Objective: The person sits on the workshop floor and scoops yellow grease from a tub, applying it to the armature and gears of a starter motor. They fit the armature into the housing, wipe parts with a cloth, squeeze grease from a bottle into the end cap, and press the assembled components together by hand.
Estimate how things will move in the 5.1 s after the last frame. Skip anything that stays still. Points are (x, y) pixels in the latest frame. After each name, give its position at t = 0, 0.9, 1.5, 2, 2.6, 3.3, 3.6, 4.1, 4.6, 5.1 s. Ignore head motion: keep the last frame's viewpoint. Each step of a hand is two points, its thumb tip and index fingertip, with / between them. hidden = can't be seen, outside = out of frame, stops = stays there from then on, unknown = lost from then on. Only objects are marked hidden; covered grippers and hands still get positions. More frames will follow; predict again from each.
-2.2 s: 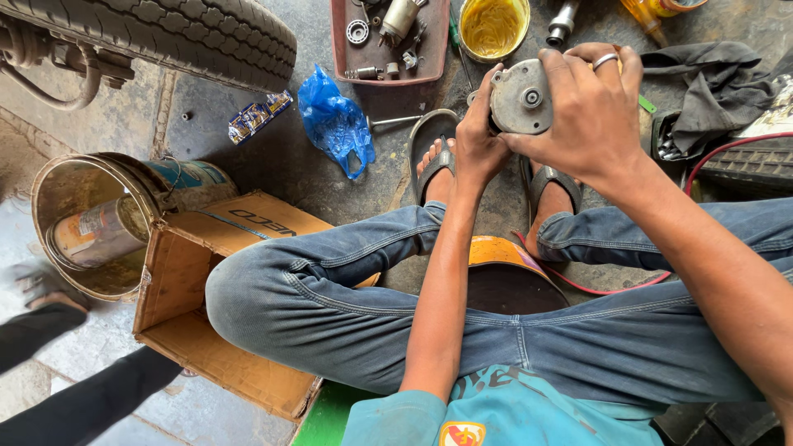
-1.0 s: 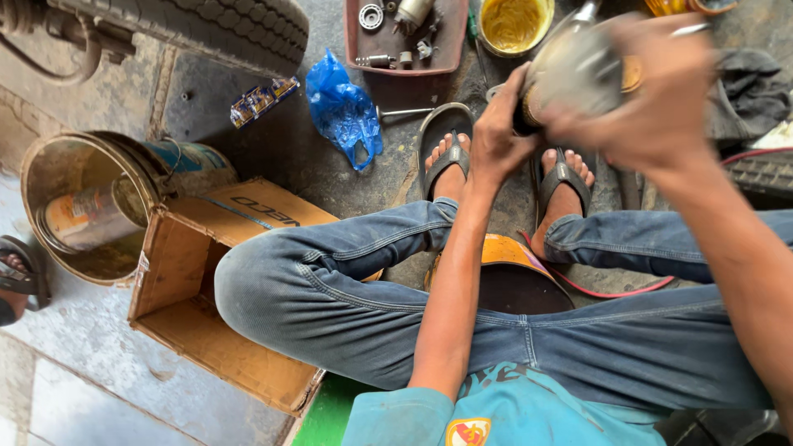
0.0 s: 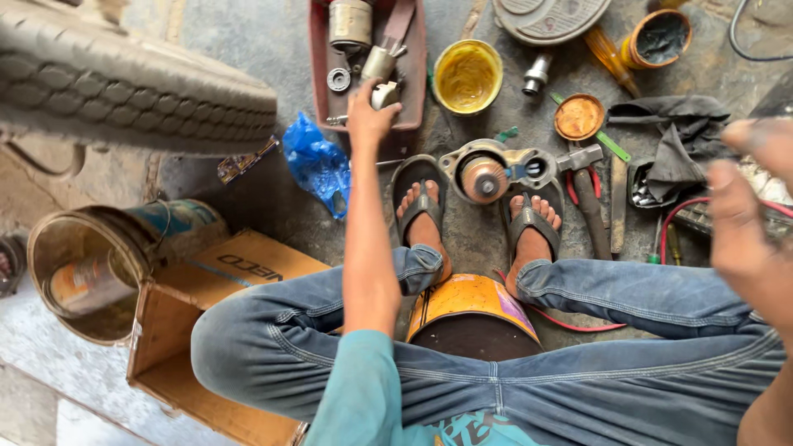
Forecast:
starter housing with copper armature: (489, 173) (489, 173) (489, 173) (489, 173) (489, 173) (489, 173) (489, 173) (489, 173) (507, 172) (488, 163)
silver solenoid with studs: (379, 64) (388, 64) (381, 71) (352, 61) (356, 75) (366, 74) stops
plunger with coil spring: (337, 120) (337, 120) (337, 120) hidden hidden hidden hidden (572, 152) (584, 189) (567, 176)
left hand: (404, 102)/(380, 68) (399, 74)/(374, 45) (389, 84)/(371, 53) (351, 64)/(342, 33) (355, 71)/(363, 48) (348, 106)/(350, 101) (347, 81)/(343, 79) (558, 191)/(561, 136) (538, 216)/(491, 143) (507, 179)/(495, 132)
right hand: (721, 181)/(735, 155) (697, 215)/(708, 193) (744, 138)/(747, 126) (789, 172)/(774, 150) (720, 179)/(710, 164) (642, 170)/(646, 154) (679, 157)/(675, 138) (585, 200)/(579, 131) (574, 192)/(586, 164) (570, 177)/(582, 156)

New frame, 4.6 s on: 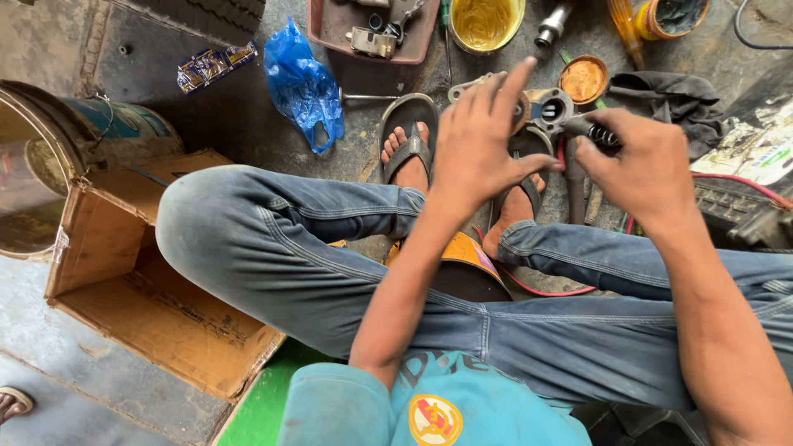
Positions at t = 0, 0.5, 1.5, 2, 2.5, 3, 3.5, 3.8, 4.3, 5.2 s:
starter housing with copper armature: (518, 109) (495, 96) (486, 99) (498, 106) (496, 114) (497, 122) (497, 113) stops
plunger with coil spring: (595, 133) (583, 115) (556, 108) stops
squeeze bottle with red nozzle: hidden hidden hidden hidden hidden hidden (731, 74) (727, 78) (680, 77) (670, 81)
left hand: (544, 156)/(516, 65) (518, 115)/(522, 54) (521, 122)/(514, 55) (564, 151)/(563, 108) (550, 135)/(537, 96) (544, 145)/(544, 113) (552, 138)/(534, 106) (498, 154)/(484, 142) (422, 108)/(427, 97) (428, 110)/(432, 98)
right hand: (580, 138)/(597, 112) (577, 124)/(592, 104) (559, 123)/(579, 112) (566, 130)/(569, 104) (655, 31)/(667, 13) (621, 30)/(638, 2) (757, 88)/(739, 44) (685, 107)/(744, 52) (616, 120)/(700, 60) (611, 120)/(690, 66)

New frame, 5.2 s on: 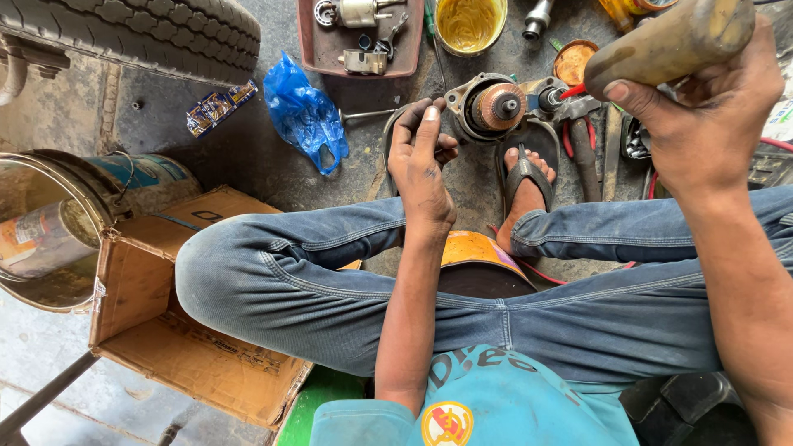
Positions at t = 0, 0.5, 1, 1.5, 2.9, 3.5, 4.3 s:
silver solenoid with studs: (357, 11) (357, 11) (357, 11) (357, 11) (357, 11) (359, 17) (497, 184)
squeeze bottle with red nozzle: (669, 47) (677, 43) (669, 52) (664, 49) (726, 45) (704, 23) (721, 34)
left hand: (428, 115)/(430, 102) (427, 112)/(429, 102) (426, 113)/(430, 103) (425, 114)/(428, 103) (367, 30)/(353, 37) (361, 11)/outside (506, 209)/(499, 139)
right hand: (614, 96)/(687, 30) (619, 93)/(712, 8) (616, 100)/(691, 29) (612, 97)/(689, 25) (773, 42)/(690, 58) (732, 55)/(675, 63) (757, 41)/(707, 22)

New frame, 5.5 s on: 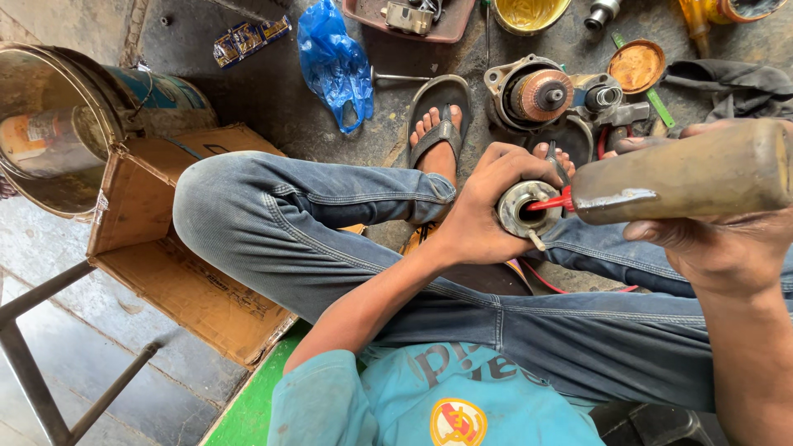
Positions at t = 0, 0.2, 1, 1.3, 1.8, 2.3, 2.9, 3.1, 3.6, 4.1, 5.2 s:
starter housing with copper armature: (539, 95) (539, 95) (539, 95) (539, 95) (539, 95) (539, 95) (539, 95) (539, 95) (539, 95) (539, 95) (560, 92)
silver solenoid with studs: (529, 208) (530, 210) (544, 253) (550, 268) (529, 218) (534, 207) (611, 209) (626, 215) (552, 169) (598, 186) (705, 122)
squeeze bottle with red nozzle: (682, 173) (682, 174) (733, 122) (687, 79) (679, 46) (670, 7) stops
left hand: (548, 224)/(554, 182) (543, 228)/(554, 184) (488, 266)/(495, 234) (537, 277)/(564, 238) (559, 237)/(529, 188) (565, 256)/(529, 171) (462, 146)/(450, 127) (514, 183)/(507, 146) (569, 211)/(549, 135) (568, 240)/(589, 165) (568, 109)/(572, 77)
right hand: (639, 233)/(690, 147) (635, 231)/(690, 143) (709, 138)/(752, 121) (683, 98)/(720, 70) (661, 36)/(656, 19) (530, 259)/(526, 170) (591, 249)/(572, 193) (576, 231)/(603, 177) (612, 236)/(649, 160) (624, 198)/(601, 160) (717, 131)/(745, 106)

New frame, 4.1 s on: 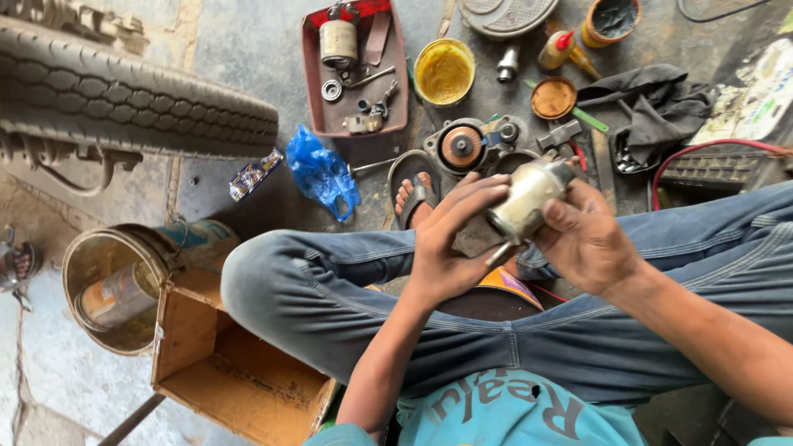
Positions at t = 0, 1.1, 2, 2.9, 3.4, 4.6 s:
starter housing with copper armature: (466, 146) (487, 138) (486, 141) (495, 139) (487, 147) (439, 157)
silver solenoid with studs: (529, 198) (605, 122) (539, 124) (548, 122) (544, 127) (461, 143)
left hand: (518, 248)/(498, 185) (497, 148)/(488, 125) (486, 164)/(484, 88) (505, 148)/(483, 112) (502, 179)/(468, 112) (444, 187)/(397, 115)
right hand: (555, 201)/(531, 178) (612, 127)/(627, 101) (521, 148)/(567, 101) (541, 148)/(576, 108) (519, 142)/(550, 101) (463, 153)/(460, 127)

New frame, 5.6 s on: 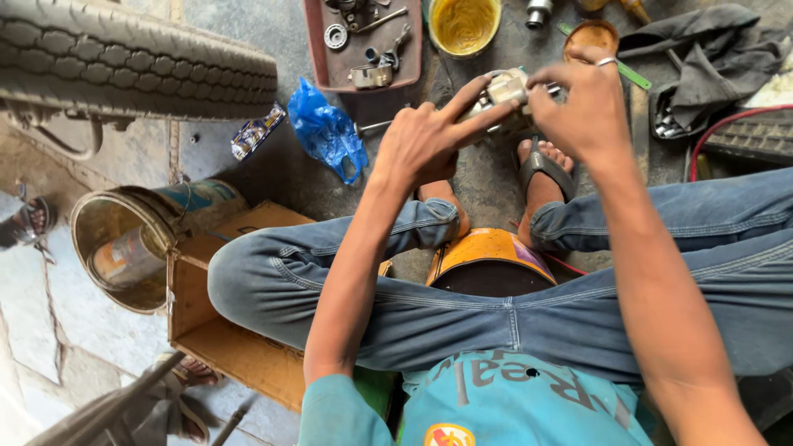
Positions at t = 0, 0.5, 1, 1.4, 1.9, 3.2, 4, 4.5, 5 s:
starter housing with copper armature: (502, 97) (497, 100) (501, 99) (500, 100) (501, 102) (501, 135) (512, 116) (533, 119) (500, 112)
silver solenoid with studs: hidden hidden hidden hidden hidden (503, 160) (511, 143) hidden hidden
left hand: (451, 126)/(514, 99) (462, 142)/(506, 117) (465, 141)/(521, 88) (465, 145)/(523, 89) (471, 144)/(513, 91) (556, 148)/(544, 141) (576, 105)/(587, 98) (605, 123)/(605, 114) (575, 103)/(581, 75)
right hand: (537, 82)/(531, 69) (516, 129)/(508, 111) (534, 133)/(513, 113) (535, 131)/(514, 117) (530, 133)/(509, 117) (381, 35)/(388, 33) (381, 76)/(379, 64) (391, 81)/(390, 79) (416, 13)/(412, 18)

